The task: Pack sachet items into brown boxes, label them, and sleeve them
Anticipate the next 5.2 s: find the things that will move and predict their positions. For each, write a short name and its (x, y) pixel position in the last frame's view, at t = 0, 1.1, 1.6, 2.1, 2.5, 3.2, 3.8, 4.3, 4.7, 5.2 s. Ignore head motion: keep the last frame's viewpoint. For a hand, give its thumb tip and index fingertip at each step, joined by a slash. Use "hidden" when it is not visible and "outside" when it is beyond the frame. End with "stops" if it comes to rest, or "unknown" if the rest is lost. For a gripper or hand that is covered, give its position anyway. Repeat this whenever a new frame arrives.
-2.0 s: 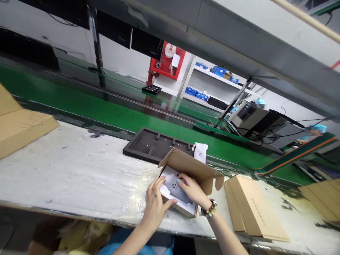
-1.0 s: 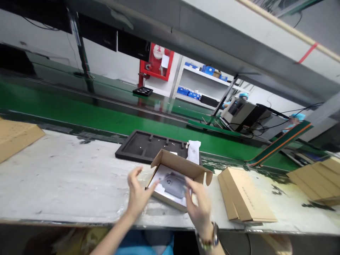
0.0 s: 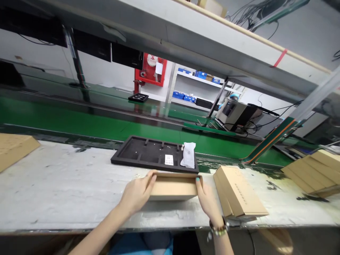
brown cardboard box: (173, 186) (172, 187) (172, 184) (171, 182) (171, 182) (171, 181) (171, 182) (172, 186) (173, 194) (153, 207)
left hand: (152, 180)/(154, 175) (154, 177)/(158, 174) (154, 179)/(156, 174) (156, 176)/(156, 172) (153, 171)/(153, 173) (153, 165)/(153, 171) (156, 167)/(158, 168) (155, 184)/(156, 175) (151, 202)/(159, 193) unknown
right hand: (196, 182)/(192, 179) (200, 175)/(196, 174) (199, 171)/(195, 171) (196, 164)/(194, 166) (196, 180)/(195, 177) (195, 174)/(196, 178) (196, 168)/(193, 161) (196, 176)/(194, 170) (193, 198)/(195, 180) (169, 157)/(170, 155)

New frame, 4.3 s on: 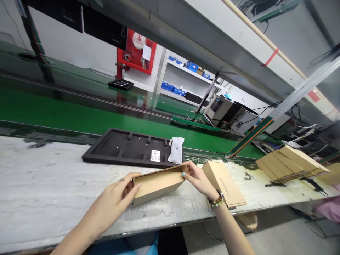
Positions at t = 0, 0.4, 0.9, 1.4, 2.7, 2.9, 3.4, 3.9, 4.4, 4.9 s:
brown cardboard box: (158, 184) (159, 191) (136, 208) hidden (128, 195) stops
white barcode label: (156, 155) (156, 155) (156, 155) (155, 156) (136, 241) (133, 242) (132, 244) (139, 248) outside (150, 227)
left hand: (138, 186)/(140, 175) (133, 205)/(143, 195) unknown
right hand: (184, 174)/(182, 167) (180, 196)/(183, 177) (155, 153)/(157, 150) (154, 152)/(156, 151) (141, 230)/(142, 236) (147, 227)/(146, 231) (142, 231)/(143, 236) (146, 233)/(141, 242) (136, 234)/(138, 238) (148, 239)/(158, 212)

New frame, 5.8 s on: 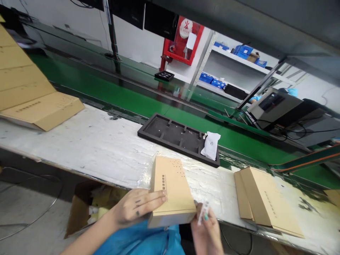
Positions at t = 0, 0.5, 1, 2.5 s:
white barcode label: (203, 212) (187, 201) (183, 201) (183, 200)
left hand: (152, 207)/(163, 199) (160, 209)/(157, 198) stops
right hand: (204, 215)/(199, 207) (198, 202)/(197, 206) (194, 201)/(194, 206) (192, 199)/(193, 205)

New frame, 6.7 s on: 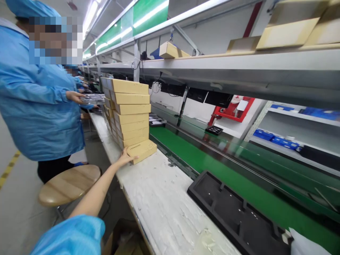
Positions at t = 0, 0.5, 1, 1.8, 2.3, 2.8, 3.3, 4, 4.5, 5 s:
brown cardboard box: (141, 150) (168, 204) outside outside outside outside outside outside outside outside

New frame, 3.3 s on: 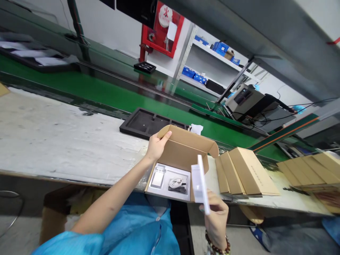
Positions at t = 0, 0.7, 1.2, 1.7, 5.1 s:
brown cardboard box: (178, 166) (166, 158) (165, 155) (165, 150) (168, 152)
device in white sachet: (196, 130) (196, 130) (196, 130) (196, 130) (213, 142)
white plastic insert tray: (201, 184) (162, 171) hidden hidden (161, 158)
left hand: (171, 132)/(171, 133) (154, 129)/(155, 128) (151, 128)/(153, 129) (150, 129)/(153, 130) (171, 171)/(181, 166)
right hand: (201, 204)/(202, 203) (165, 195)/(165, 180) unknown

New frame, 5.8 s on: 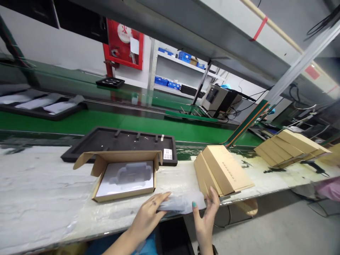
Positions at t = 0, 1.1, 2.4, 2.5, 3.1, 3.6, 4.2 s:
brown cardboard box: (126, 175) (126, 175) (130, 173) (131, 174) (130, 175) (125, 178) (120, 179)
device in white sachet: (182, 203) (164, 200) (112, 186) (114, 185) (122, 185) (126, 179) (126, 179)
left hand: (167, 206)/(170, 191) (161, 213)/(161, 208) (114, 192)/(102, 179) (115, 193)/(103, 180) (115, 198)/(103, 184) (105, 202)/(106, 187) (93, 175)/(84, 155)
right hand: (193, 201)/(208, 188) (161, 207)/(164, 204) (125, 183)/(116, 175) (126, 178)/(119, 172) (126, 174)/(122, 176) (170, 157)/(168, 154) (160, 163)/(156, 153)

